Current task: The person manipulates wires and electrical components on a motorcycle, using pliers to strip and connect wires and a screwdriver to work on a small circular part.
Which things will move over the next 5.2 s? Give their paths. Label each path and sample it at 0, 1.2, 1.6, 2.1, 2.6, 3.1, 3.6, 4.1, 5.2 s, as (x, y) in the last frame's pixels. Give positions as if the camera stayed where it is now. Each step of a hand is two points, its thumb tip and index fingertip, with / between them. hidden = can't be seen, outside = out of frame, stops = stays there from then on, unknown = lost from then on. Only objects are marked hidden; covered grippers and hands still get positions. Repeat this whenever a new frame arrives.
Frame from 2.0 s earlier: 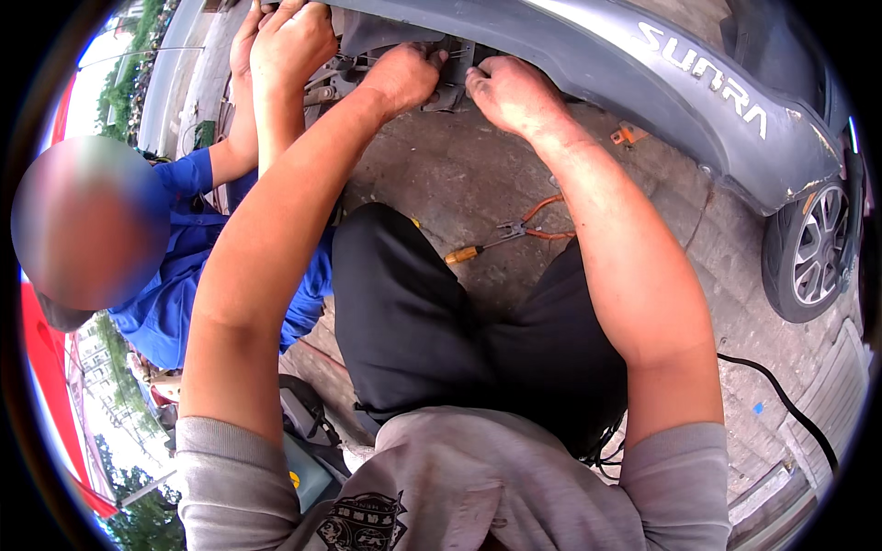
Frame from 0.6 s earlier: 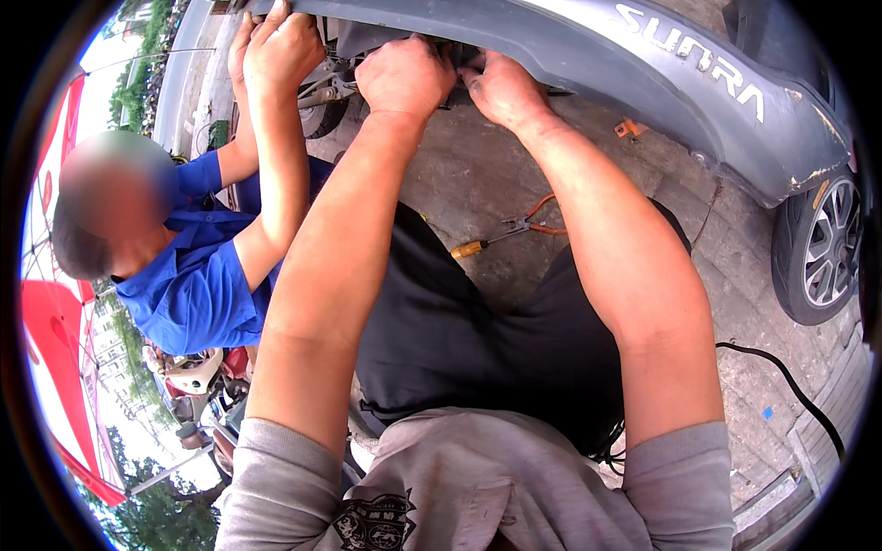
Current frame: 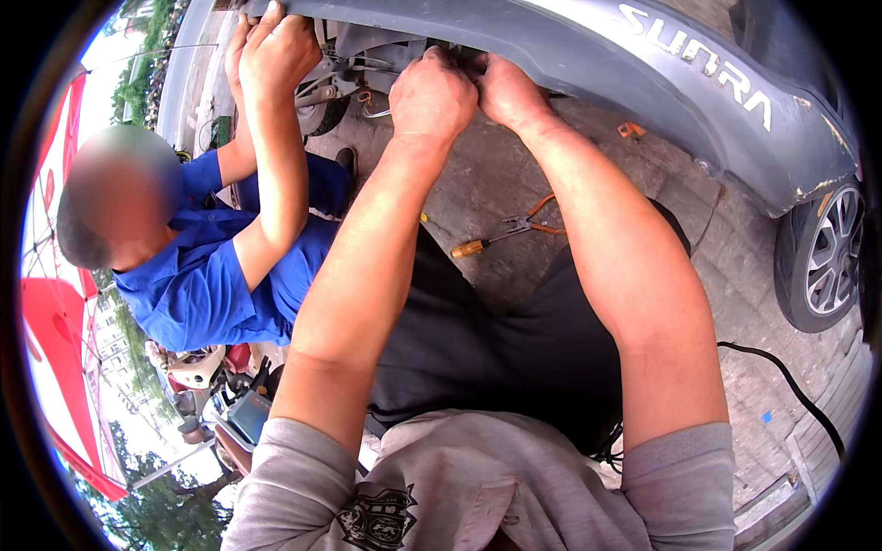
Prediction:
small round part with metal bracket and orange wire: (458, 58) (452, 57) (454, 56) (470, 59) (455, 58) (451, 55) (460, 56) (472, 50) (501, 38)
left hand: (455, 61)/(446, 64) (448, 40)/(447, 69) (449, 44)/(456, 67) (461, 50)/(463, 76) (449, 60)/(437, 73) (456, 35)/(461, 51) (466, 80)/(450, 64) (463, 56)/(459, 67) (468, 51)/(475, 64)
right hand: (468, 67)/(465, 60) (489, 39)/(499, 20) (488, 40)/(499, 20) (481, 33)/(495, 14) (478, 24)/(494, 9) (502, 9)/(520, 5) (499, 30)/(505, 40) (535, 31)/(531, 35) (537, 25)/(536, 21)

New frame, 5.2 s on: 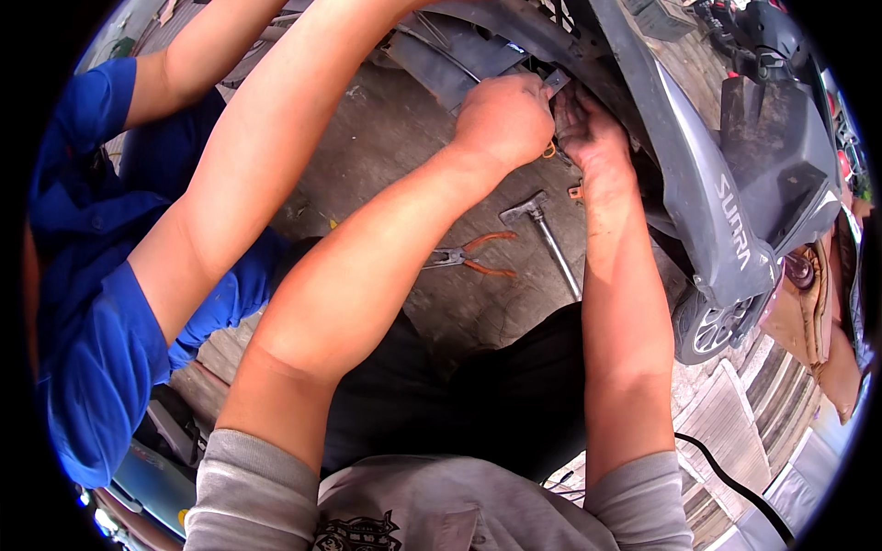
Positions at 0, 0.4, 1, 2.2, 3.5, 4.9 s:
small round part with metal bracket and orange wire: (553, 85) (556, 84) (572, 100) (564, 88) (566, 81) (565, 77)
left hand: (542, 90)/(531, 101) (545, 95)/(532, 97) (567, 92)/(574, 113) (557, 84)/(563, 114) (553, 73)/(565, 101) (545, 74)/(563, 114)
right hand: (577, 87)/(574, 81) (572, 78)/(560, 80) (582, 83)/(574, 85) (606, 103)/(588, 81) (621, 113)/(614, 83) (619, 103)/(621, 80)

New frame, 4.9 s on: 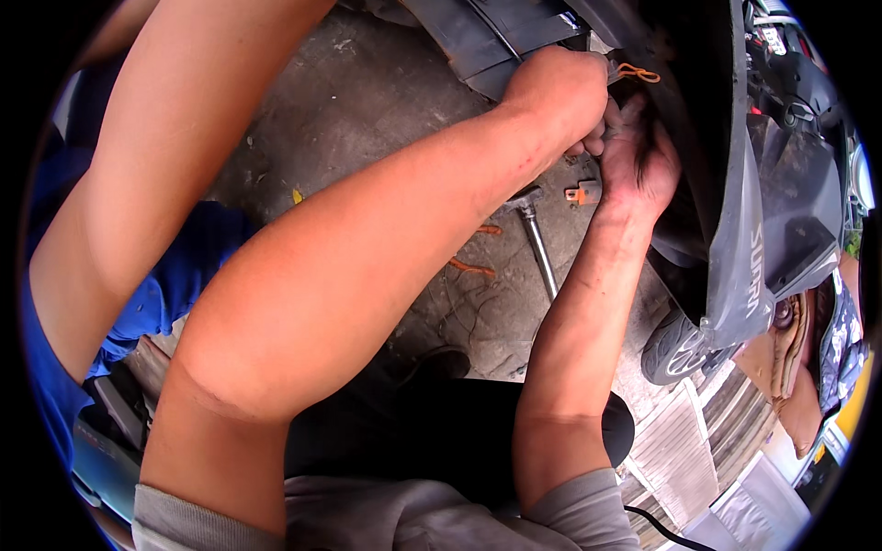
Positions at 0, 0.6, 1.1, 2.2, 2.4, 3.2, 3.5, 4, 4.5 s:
small round part with metal bracket and orange wire: (611, 70) (608, 69) (609, 80) (631, 90) (632, 87) hidden hidden hidden hidden
left hand: (597, 61)/(606, 112) (614, 93)/(588, 72) (602, 93)/(609, 82) (626, 98)/(617, 82) (625, 91)/(613, 79) (675, 150)/(678, 125) (687, 176)/(690, 150) (686, 153)/(712, 123) (677, 160)/(686, 136)
right hand: (659, 114)/(666, 90) (650, 118)/(659, 85) (617, 84)/(615, 70) (685, 135)/(678, 97) (684, 123)/(671, 88) (671, 135)/(671, 101) (672, 136)/(668, 102) (666, 144)/(669, 110) (660, 142)/(658, 115)

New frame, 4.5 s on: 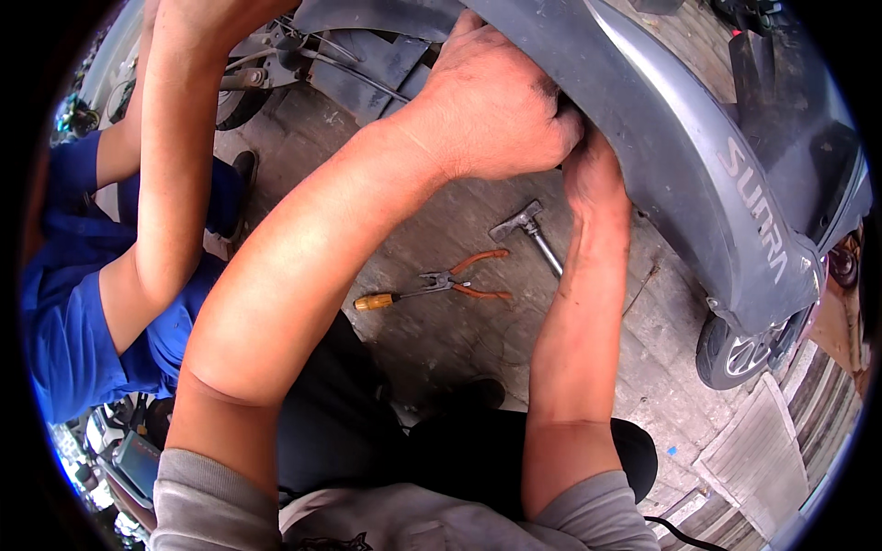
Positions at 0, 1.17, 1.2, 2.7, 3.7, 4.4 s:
left hand: (581, 110)/(589, 78) (598, 90)/(593, 56) (597, 88)/(593, 58) (531, 35)/(535, 33) (566, 50)/(555, 35) (563, 69)/(577, 48)
right hand: (601, 104)/(601, 77) (619, 89)/(600, 66) (618, 86)/(592, 62) (570, 31)/(520, 7) (456, 192)/(456, 175) (485, 308)/(484, 291)

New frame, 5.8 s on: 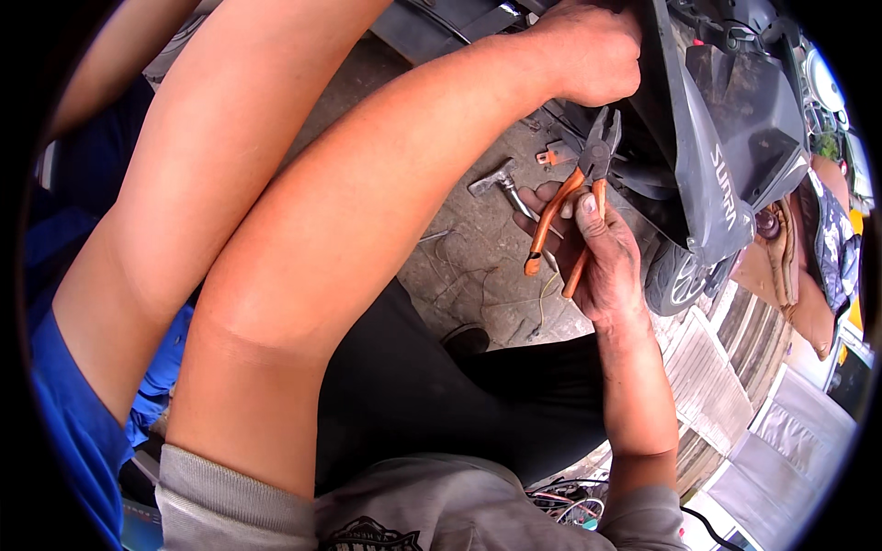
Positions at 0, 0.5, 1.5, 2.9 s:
orange-handled pliers: (582, 186) (619, 145) (625, 131) (552, 141)
left hand: (622, 67)/(608, 60) (623, 76)/(614, 64) (563, 58)/(545, 89) (594, 78)/(551, 76)
right hand: (588, 193)/(553, 195) (642, 163)/(621, 120) (607, 126)/(603, 132) (539, 171)/(551, 158)

